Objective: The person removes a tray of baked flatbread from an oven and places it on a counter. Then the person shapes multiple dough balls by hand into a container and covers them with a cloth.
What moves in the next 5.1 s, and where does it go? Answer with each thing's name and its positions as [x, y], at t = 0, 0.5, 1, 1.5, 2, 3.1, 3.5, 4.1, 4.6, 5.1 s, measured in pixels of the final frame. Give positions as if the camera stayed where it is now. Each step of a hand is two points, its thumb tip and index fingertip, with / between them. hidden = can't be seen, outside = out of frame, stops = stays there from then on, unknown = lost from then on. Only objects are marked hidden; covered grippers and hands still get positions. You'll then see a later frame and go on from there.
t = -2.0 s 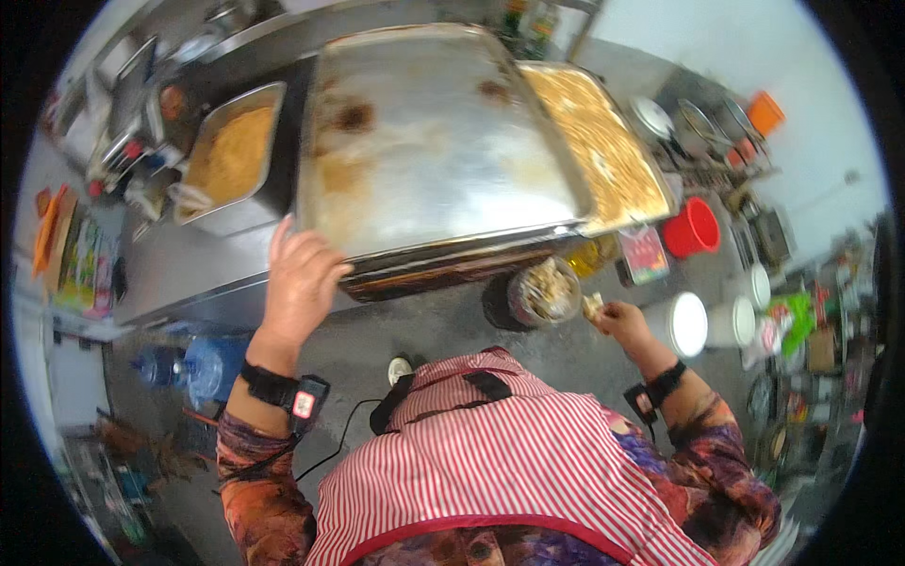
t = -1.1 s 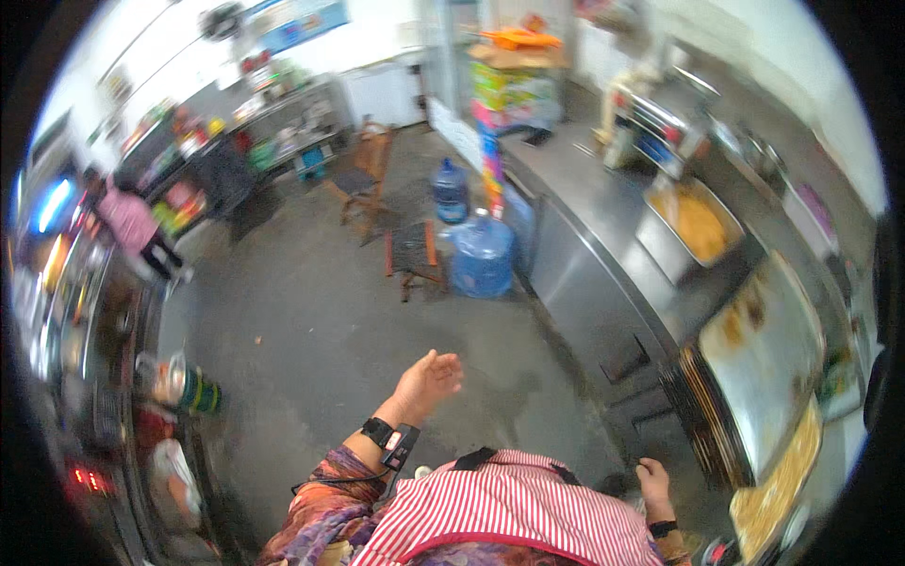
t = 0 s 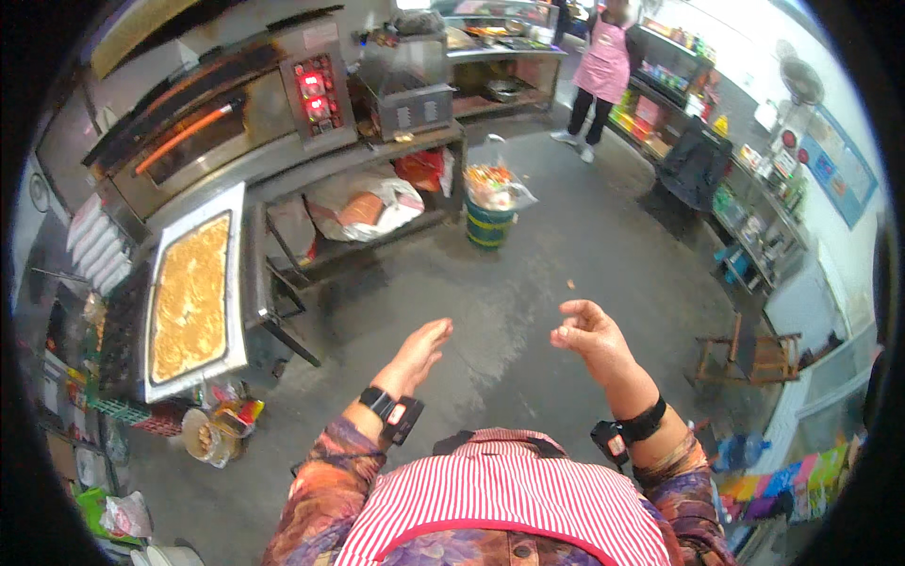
gray oven mitt: [416, 24] [416, 24] [416, 24] [416, 24] [416, 24] [361, 46] [318, 121] [270, 153] [257, 164] [269, 161]
left hand: [443, 324]/[450, 323] [293, 296]/[306, 293] [265, 235]/[274, 231] [259, 232]/[267, 226] [250, 197]/[257, 191] [321, 98]/[327, 98] [320, 113]/[318, 112] [254, 143]/[269, 147] [244, 149]/[259, 151] [255, 140]/[273, 138]
right hand: [561, 332]/[561, 306] [434, 153]/[430, 148] [382, 27]/[384, 17] outside outside [384, 29]/[382, 28] [327, 102]/[326, 112] [358, 162]/[365, 151] [362, 161]/[374, 157] [399, 162]/[401, 161]

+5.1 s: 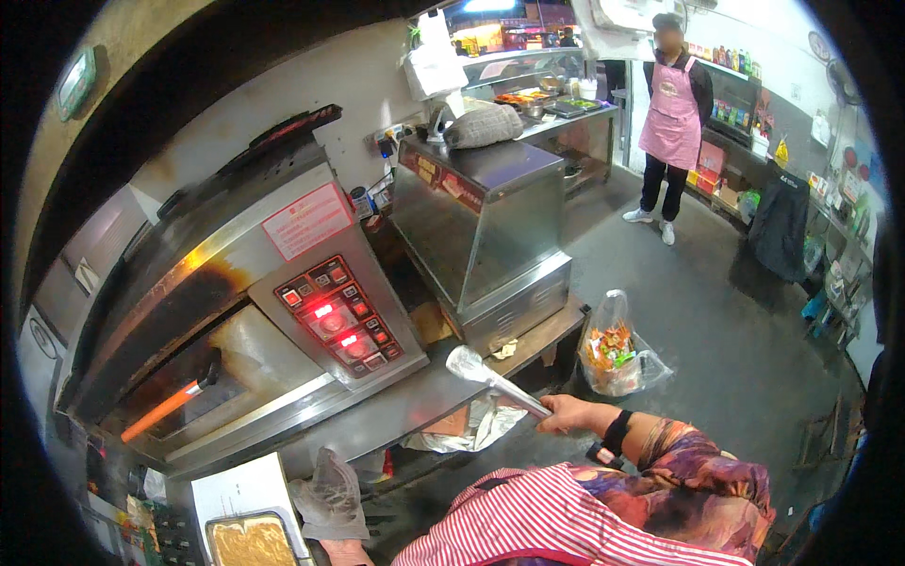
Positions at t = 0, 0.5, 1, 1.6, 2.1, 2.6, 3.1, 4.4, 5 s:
gray oven mitt: [330, 498] [309, 491] [203, 410] [203, 403] [248, 468] [247, 466] [211, 420] [202, 391] [272, 473]
metal tongs: [498, 382] [558, 385] [538, 390] [538, 398] [543, 404] [538, 400] [532, 396] [516, 399] [527, 383]
oven door with orange handle: [209, 389] [209, 389] [205, 399] [215, 405] [223, 440] [224, 439] [201, 408] [203, 396] [226, 452]
left hand: [289, 480]/[318, 457] [274, 475]/[289, 453] [181, 386]/[194, 369] [196, 381]/[203, 381] [232, 443]/[238, 443] [231, 444]/[237, 443] [207, 397]/[212, 396] [197, 365]/[203, 364] [270, 454]/[273, 449]
right hand: [543, 431]/[540, 419] [595, 425]/[595, 416] [588, 420]/[589, 406] [588, 431]/[592, 412] [593, 434]/[598, 417] [593, 423]/[594, 412] [585, 426]/[586, 409] [567, 423]/[570, 409] [582, 399]/[582, 387]

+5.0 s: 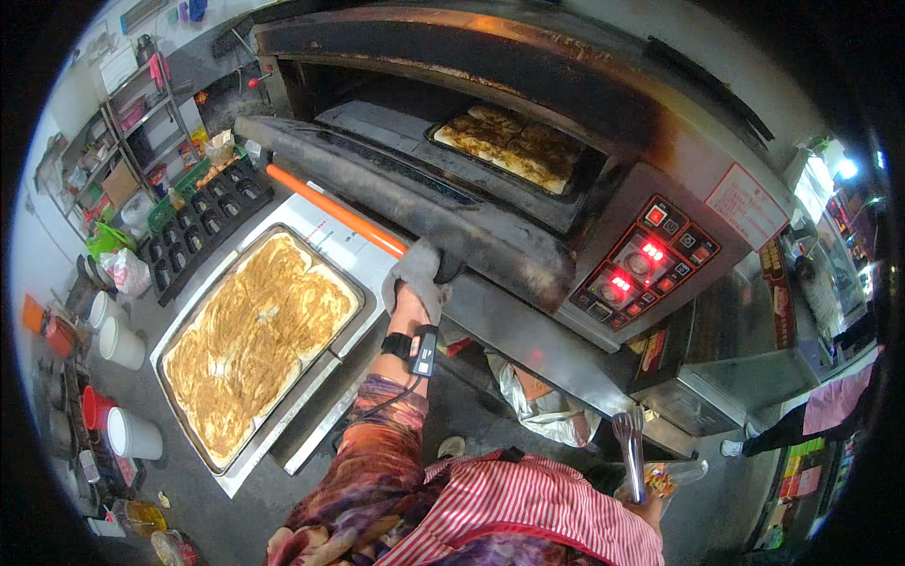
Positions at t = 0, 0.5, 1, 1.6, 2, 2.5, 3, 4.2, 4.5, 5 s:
gray oven mitt: [417, 275] [387, 349] [442, 187] [487, 157] [429, 216] [348, 404] [301, 454] [150, 59] outside [176, 216]
metal tongs: [632, 453] [606, 432] [610, 430] [617, 445] [607, 428] [556, 422] [539, 405] [458, 172] [575, 269] [535, 339]
oven door with orange handle: [396, 209] [405, 232] stops
tray of baked flatbread: [509, 149] [509, 149] [509, 149] [512, 156] [500, 187] [437, 265] [388, 333] outside outside hidden
left hand: [436, 260]/[443, 259] [399, 369]/[396, 357] [470, 187]/[462, 169] [503, 173]/[500, 154] [444, 241]/[440, 219] [375, 379]/[370, 377] [338, 446]/[339, 427] [229, 85]/[212, 65] [345, 8]/[334, 8] [195, 175]/[208, 156]
right hand: [629, 503]/[639, 497] [618, 478]/[628, 466] [610, 481]/[625, 471] [608, 495]/[620, 492] [612, 480]/[623, 467] [581, 472]/[587, 468] [548, 422]/[542, 422] [490, 241]/[498, 257] [591, 343]/[588, 345] [576, 415]/[568, 410]

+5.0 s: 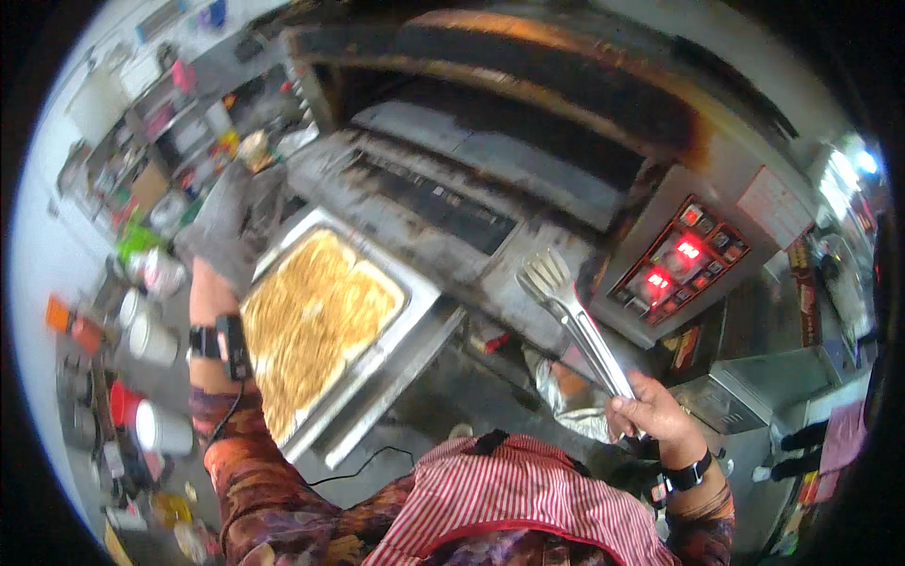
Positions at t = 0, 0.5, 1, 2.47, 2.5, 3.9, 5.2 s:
gray oven mitt: [233, 219] [214, 502] [227, 479] [208, 437] [204, 433] [371, 209] [271, 378]
metal tongs: [580, 333] [448, 398] [376, 402] [456, 264] [457, 264] [510, 528] [540, 439]
oven door with orange handle: [445, 226] [445, 226] [445, 226] [445, 226] [445, 226] [445, 226] [283, 259]
tray of raw sauce-coated dough: [314, 323] [314, 323] [314, 334] [321, 244] [321, 241] [363, 164] [309, 194]
left hand: [253, 181]/[263, 162] [224, 485]/[223, 485] [241, 466]/[240, 465] [232, 411]/[214, 406] [237, 397]/[218, 392] [383, 218]/[396, 198] [279, 363]/[289, 362]
right hand: [616, 403]/[608, 399] [483, 432]/[489, 433] [395, 432]/[401, 435] [484, 313]/[485, 326] [491, 307]/[493, 319] [486, 565]/[486, 564] [502, 521]/[534, 502]

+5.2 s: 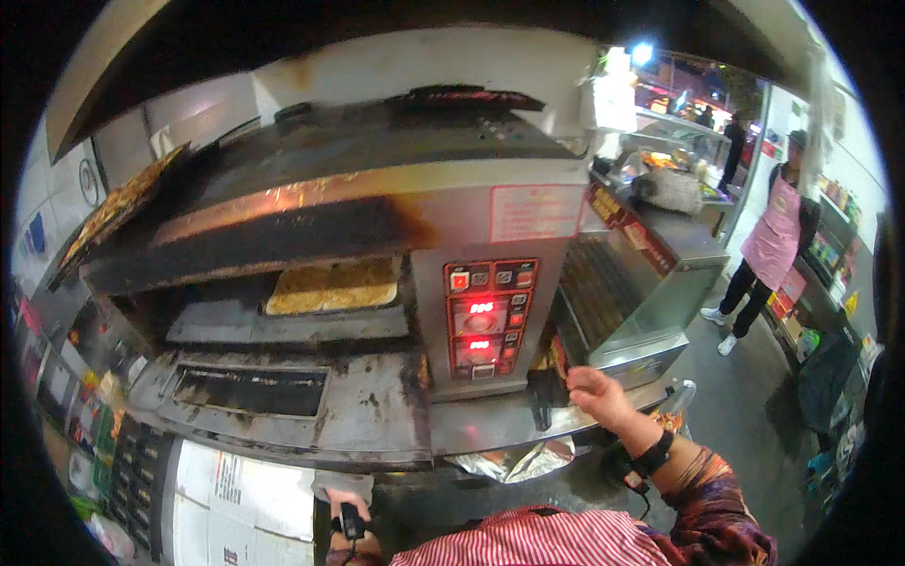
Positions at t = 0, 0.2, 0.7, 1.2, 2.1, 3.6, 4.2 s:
gray oven mitt: [342, 485] [315, 451] [282, 341] [398, 456] [414, 439] hidden hidden
oven door with orange handle: [276, 403] [260, 380] [258, 320] [271, 324] [271, 324] hidden hidden
left hand: [342, 463]/[348, 459] [308, 424]/[317, 421] [283, 301]/[296, 300] [405, 425]/[414, 425] [401, 471]/[400, 466] unknown
right hand: [571, 397]/[570, 373] [642, 293]/[642, 262] [728, 24]/outside [726, 49]/outside [541, 427]/[523, 405] unknown

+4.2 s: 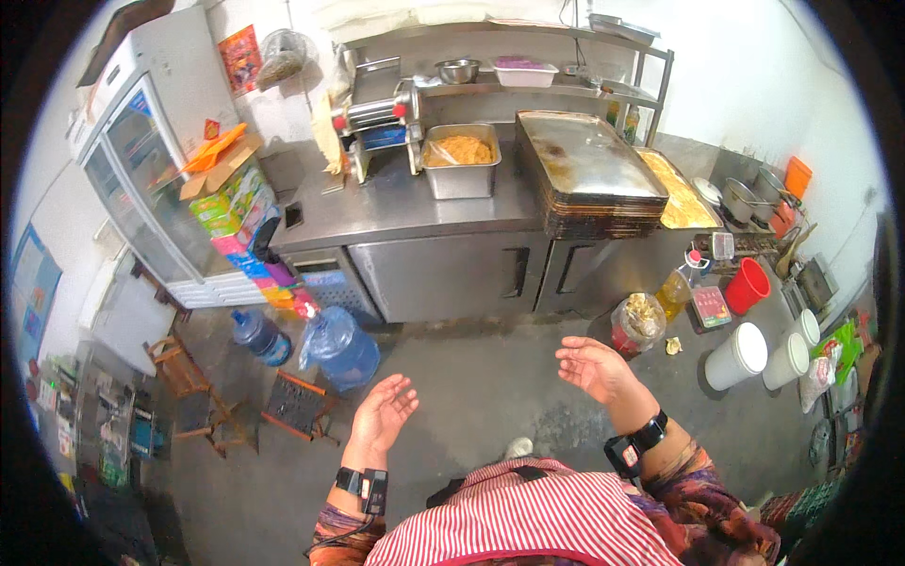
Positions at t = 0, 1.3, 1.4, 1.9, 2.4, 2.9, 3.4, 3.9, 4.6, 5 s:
metal pan of brown paste: [461, 157] [462, 150] [464, 152] [478, 132] stops
white plastic tub of dough balls: [525, 72] [525, 72] [525, 72] [524, 73] [519, 71] [510, 114] [452, 201] stops
pink patterned cloth: [523, 62] [523, 62] [523, 62] [523, 62] [515, 68] [509, 105] [441, 199] [444, 198] [434, 178] [328, 207]
left hand: [390, 390]/[399, 377] [448, 199]/[445, 195] [446, 202]/[446, 199] [449, 173]/[443, 171] [401, 195]/[404, 198] [404, 175]/[415, 179] [398, 198]/[410, 205] [402, 206]/[404, 200] [412, 170]/[422, 173] [324, 205]/[325, 199]
right hand: [576, 350]/[569, 342] [521, 95]/[520, 98] [523, 93]/[522, 98] [527, 71]/[533, 89] [521, 76]/[530, 77] [542, 121]/[544, 126] [498, 213]/[497, 216] [508, 206]/[517, 196] [441, 177]/[439, 168] [455, 172]/[454, 167]

